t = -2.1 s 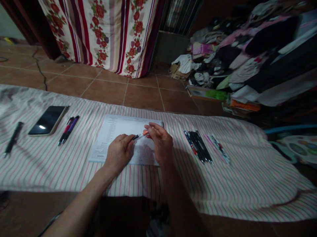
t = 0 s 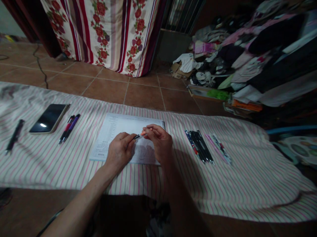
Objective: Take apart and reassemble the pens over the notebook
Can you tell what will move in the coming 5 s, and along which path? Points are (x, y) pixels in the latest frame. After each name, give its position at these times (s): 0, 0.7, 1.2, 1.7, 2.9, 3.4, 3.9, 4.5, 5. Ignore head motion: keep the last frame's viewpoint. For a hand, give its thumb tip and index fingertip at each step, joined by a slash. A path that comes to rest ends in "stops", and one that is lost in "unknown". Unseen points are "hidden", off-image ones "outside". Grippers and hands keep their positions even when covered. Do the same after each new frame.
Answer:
left hand: (133, 140)/(137, 137) (133, 139)/(137, 137) (132, 140)/(135, 138) (132, 138)/(135, 138) (129, 146)/(136, 143) (136, 140)/(139, 143) (137, 138)/(139, 141) (132, 139)/(136, 141) (136, 141)/(136, 145)
right hand: (146, 128)/(146, 128) (144, 131)/(145, 132) (140, 132)/(142, 132) (141, 135)/(139, 132) (140, 139)/(141, 148) (144, 133)/(142, 147) (143, 132)/(142, 142) (139, 139)/(138, 145) (140, 138)/(138, 145)

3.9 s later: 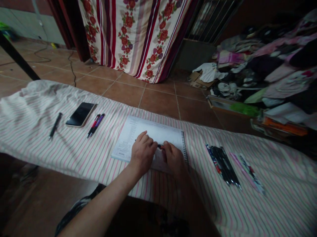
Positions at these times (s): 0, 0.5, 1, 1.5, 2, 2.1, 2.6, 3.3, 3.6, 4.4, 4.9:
black pen: (156, 145) (154, 146) (154, 148) (149, 144) (152, 137) (154, 136) (142, 140) (144, 140) (142, 139) (140, 138) (139, 138)
left hand: (156, 145)/(158, 148) (152, 145)/(155, 148) (157, 148)/(156, 152) (158, 149)/(155, 154) (154, 145)/(157, 140) (149, 140)/(149, 142) (148, 136)/(146, 141) (148, 135)/(146, 141) (147, 133)/(144, 140) (142, 132)/(142, 138) (142, 131)/(142, 138)
right hand: (165, 140)/(161, 150) (159, 146)/(156, 152) (160, 145)/(157, 153) (158, 147)/(160, 157) (161, 143)/(160, 148) (163, 143)/(161, 148) (151, 147)/(148, 152) (152, 145)/(152, 146) (151, 148)/(150, 147) (153, 148)/(150, 147) (152, 146)/(150, 145)

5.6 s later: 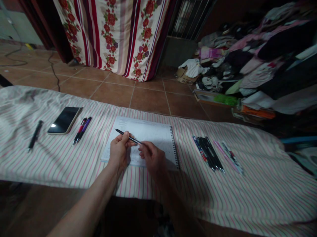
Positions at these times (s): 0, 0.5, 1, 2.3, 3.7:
black pen: (129, 137) (129, 137) (130, 137) (145, 138) (170, 135)
left hand: (131, 131)/(131, 137) (132, 131)/(132, 137) (134, 132)/(133, 138) (143, 134)/(149, 140) (146, 155)/(150, 152)
right hand: (141, 145)/(138, 145) (142, 143)/(139, 146) (143, 143)/(141, 146) (146, 136)/(142, 135) (166, 132)/(164, 127)

